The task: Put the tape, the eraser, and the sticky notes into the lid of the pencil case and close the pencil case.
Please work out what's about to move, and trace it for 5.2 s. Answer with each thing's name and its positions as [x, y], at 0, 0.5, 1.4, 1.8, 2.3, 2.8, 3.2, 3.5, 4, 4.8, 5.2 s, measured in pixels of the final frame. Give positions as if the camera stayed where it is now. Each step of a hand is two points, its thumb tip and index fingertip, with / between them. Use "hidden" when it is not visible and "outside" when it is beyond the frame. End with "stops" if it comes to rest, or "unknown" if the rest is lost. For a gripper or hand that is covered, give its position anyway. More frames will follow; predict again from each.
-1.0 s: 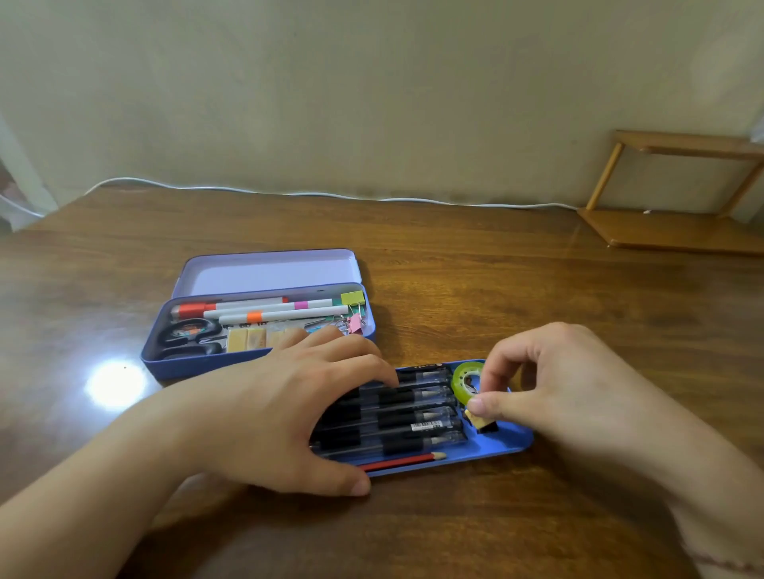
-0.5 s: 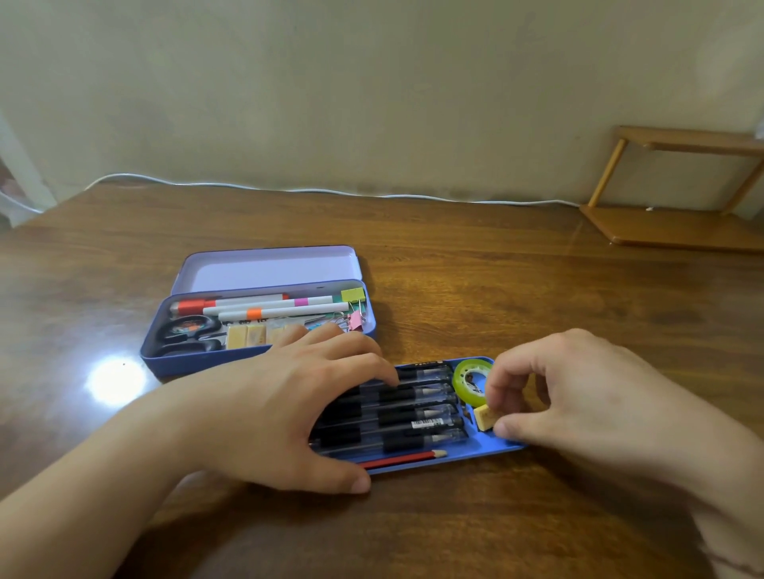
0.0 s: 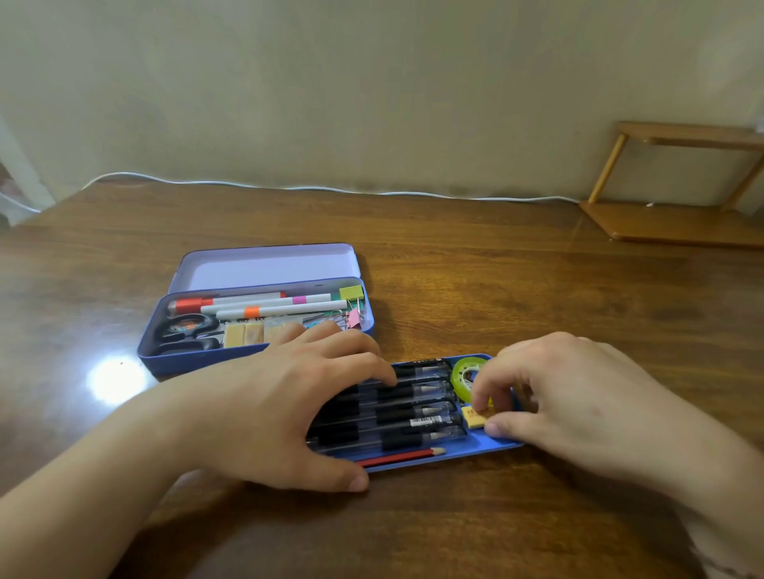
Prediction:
yellow eraser: hidden [561, 350] [521, 370] [513, 419] [515, 424] [504, 418] stops
small pink eraser: hidden hidden hidden hidden hidden [601, 363] [500, 419] [480, 431] [497, 434] [195, 301] [195, 301]
blue pencil case tray with pens: [413, 417] [413, 417] [413, 417] [413, 417] [413, 417] [413, 417] [413, 417] [413, 417] [413, 417] [362, 411] [268, 303]
left hand: [375, 493]/[404, 385] [378, 492]/[407, 384] [378, 491]/[405, 383] [376, 490]/[407, 381] [376, 490]/[405, 385] [375, 491]/[406, 382] [376, 488]/[403, 381] [375, 487]/[401, 380] [373, 485]/[403, 377] [172, 275]/[187, 281] [155, 273]/[173, 284]
right hand: [471, 428]/[466, 394] [561, 372]/[547, 331] [513, 390]/[513, 367] [512, 442]/[494, 413] [509, 446]/[489, 435] [597, 378]/[579, 358] [507, 433]/[490, 410] [486, 451]/[479, 424] [490, 474]/[468, 440] [407, 484]/[389, 293] [299, 347]/[291, 223]

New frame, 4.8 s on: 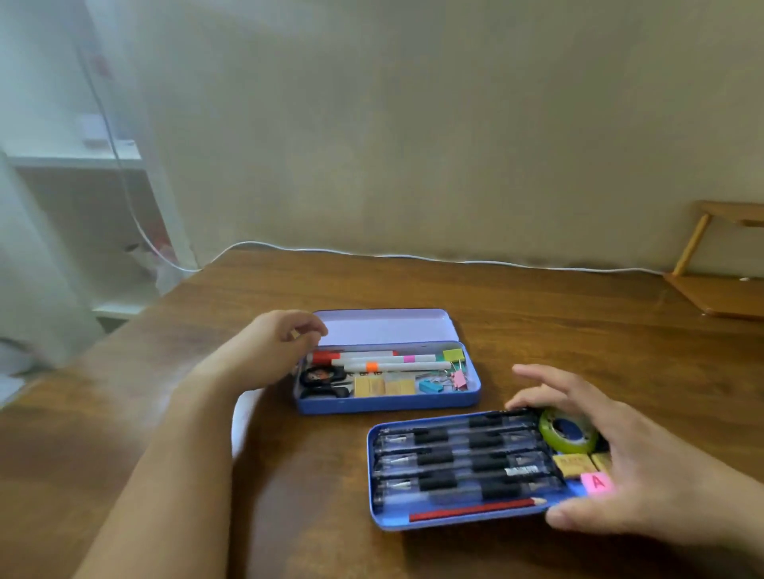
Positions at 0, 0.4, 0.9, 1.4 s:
blue pencil case tray with pens: [492, 466] [398, 363] [387, 370] [392, 371]
left hand: [314, 333]/[325, 339] [303, 331]/[316, 341] [301, 344]/[314, 346] [303, 306]/[310, 309]
right hand: [549, 535]/[515, 364] [432, 403]/[424, 300] [411, 398]/[404, 314] [448, 310]/[456, 290]

